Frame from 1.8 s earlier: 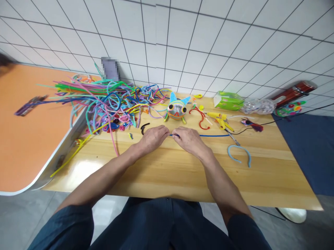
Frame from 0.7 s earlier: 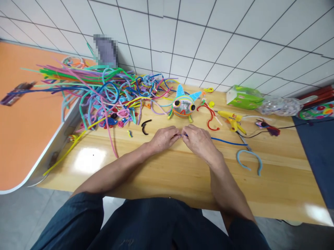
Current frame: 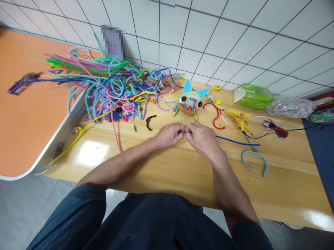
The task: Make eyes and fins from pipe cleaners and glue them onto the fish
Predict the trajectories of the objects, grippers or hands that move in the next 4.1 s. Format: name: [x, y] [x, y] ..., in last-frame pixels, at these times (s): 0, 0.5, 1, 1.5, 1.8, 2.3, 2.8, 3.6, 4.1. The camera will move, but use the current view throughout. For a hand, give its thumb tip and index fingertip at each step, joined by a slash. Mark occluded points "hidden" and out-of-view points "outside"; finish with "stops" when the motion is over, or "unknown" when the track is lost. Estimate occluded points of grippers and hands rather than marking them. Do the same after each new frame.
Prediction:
dark blue pipe cleaner: [220, 138] [183, 127] [176, 125] [172, 128] [172, 128] [171, 129] stops
tangled bunch of multicolored pipe cleaners: [157, 79] [157, 79] [157, 79] [159, 76] [157, 76] [148, 54] [156, 80] stops
left hand: [181, 134]/[182, 136] [179, 126]/[179, 128] [167, 92]/[170, 95] [161, 84]/[159, 84] [156, 68]/[152, 72] [129, 13]/[134, 27] [135, 101]/[131, 101] [147, 99]/[148, 100] [148, 102]/[150, 102]
right hand: [189, 132]/[187, 132] [186, 128]/[183, 129] [179, 128]/[177, 130] [176, 130]/[173, 131] [175, 131]/[173, 131] [174, 131]/[172, 132] stops

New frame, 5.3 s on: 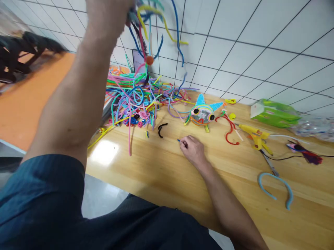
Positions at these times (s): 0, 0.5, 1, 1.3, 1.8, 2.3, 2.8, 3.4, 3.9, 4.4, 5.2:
dark blue pipe cleaner: [179, 140] [179, 140] [217, 153] [203, 146] [222, 143] [218, 151] [217, 155] [215, 161] [210, 159] [215, 166] [214, 164]
right hand: [182, 142]/[180, 144] [182, 142]/[180, 143] [188, 143]/[186, 145] [195, 144]/[194, 147] [209, 139]/[208, 141] [205, 145]/[203, 148] [212, 141]/[212, 144] [206, 139]/[208, 141] [206, 137]/[209, 139] [203, 142]/[206, 144] [203, 140]/[207, 141]

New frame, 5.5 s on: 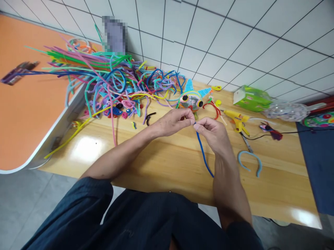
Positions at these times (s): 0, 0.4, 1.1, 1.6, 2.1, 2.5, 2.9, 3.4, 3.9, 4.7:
dark blue pipe cleaner: [202, 149] [201, 147] [202, 148] [208, 151] [196, 150] [203, 155] [199, 150] [191, 148] [204, 152] [199, 148]
left hand: [194, 122]/[190, 125] [199, 116]/[193, 121] [201, 121]/[193, 122] [201, 127]/[193, 126] [200, 118]/[193, 121] [201, 125]/[193, 125] [201, 121]/[194, 123] [199, 118]/[191, 120] [200, 123]/[193, 122] [202, 122]/[193, 122]
right hand: [191, 126]/[194, 129] [194, 120]/[197, 125] [193, 122]/[195, 126] [194, 126]/[198, 130] [195, 123]/[197, 126] [194, 126]/[197, 129] [194, 124]/[196, 127] [194, 120]/[193, 124] [196, 123]/[197, 129] [193, 124]/[196, 129]

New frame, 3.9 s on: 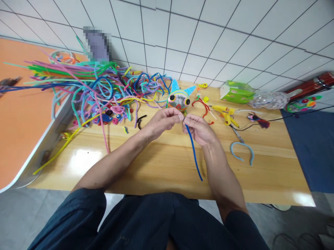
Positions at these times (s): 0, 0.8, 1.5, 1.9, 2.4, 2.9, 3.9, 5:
dark blue pipe cleaner: [193, 147] [188, 143] [186, 142] [196, 150] [185, 145] [186, 139] [183, 139] [192, 143]
left hand: [186, 120]/[181, 120] [187, 118]/[180, 120] [187, 118]/[180, 120] [187, 117]/[181, 119] [186, 111]/[180, 120] [184, 117]/[179, 119] [187, 112]/[180, 119] [186, 116]/[178, 118]
right hand: [182, 120]/[186, 126] [180, 121]/[185, 126] [180, 120]/[184, 124] [183, 121]/[185, 125] [182, 119]/[181, 122] [181, 119]/[181, 123] [181, 118]/[180, 121] [181, 118]/[183, 124]

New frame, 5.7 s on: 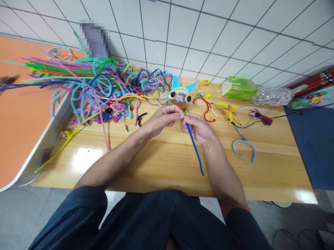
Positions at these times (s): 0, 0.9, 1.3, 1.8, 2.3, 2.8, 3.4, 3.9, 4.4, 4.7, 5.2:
dark blue pipe cleaner: [194, 142] [178, 133] [197, 141] [178, 135] [184, 136] [190, 133] [194, 137] [195, 138] [192, 137] [197, 139] [186, 135]
left hand: [187, 117]/[181, 118] [182, 111]/[179, 114] [188, 118]/[182, 118] [185, 108]/[179, 115] [188, 113]/[180, 116] [189, 118]/[187, 112] [187, 123]/[188, 114] [192, 127]/[186, 121] [189, 120]/[181, 120] [190, 119]/[180, 121] [186, 111]/[180, 115]
right hand: [182, 118]/[185, 123] [179, 115]/[179, 119] [183, 119]/[188, 124] [179, 116]/[180, 119] [181, 117]/[182, 121] [186, 115]/[186, 120] [186, 118]/[188, 122] [186, 122]/[189, 125] [184, 120]/[187, 125] [184, 121]/[189, 126] [181, 114]/[183, 121]

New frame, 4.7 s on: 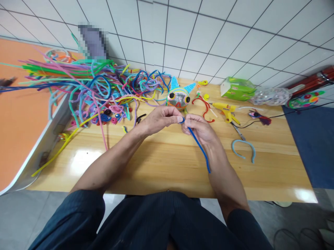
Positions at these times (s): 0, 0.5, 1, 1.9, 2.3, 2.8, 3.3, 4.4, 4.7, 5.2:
dark blue pipe cleaner: [196, 140] [186, 136] [195, 136] [192, 139] [178, 132] [191, 140] [181, 133] [181, 132] [176, 129] [187, 129]
left hand: [189, 120]/[179, 122] [185, 112]/[179, 116] [185, 115]/[180, 116] [186, 118]/[180, 119] [183, 112]/[178, 117] [184, 119]/[179, 120] [183, 111]/[177, 116] [183, 111]/[177, 116] [177, 111]/[174, 116] [182, 111]/[180, 116]
right hand: [183, 121]/[189, 127] [180, 115]/[182, 121] [183, 117]/[186, 123] [182, 119]/[186, 124] [177, 118]/[181, 123] [180, 121]/[184, 125] [177, 118]/[180, 123] [178, 116]/[180, 121] [175, 115]/[177, 120] [182, 117]/[184, 120]

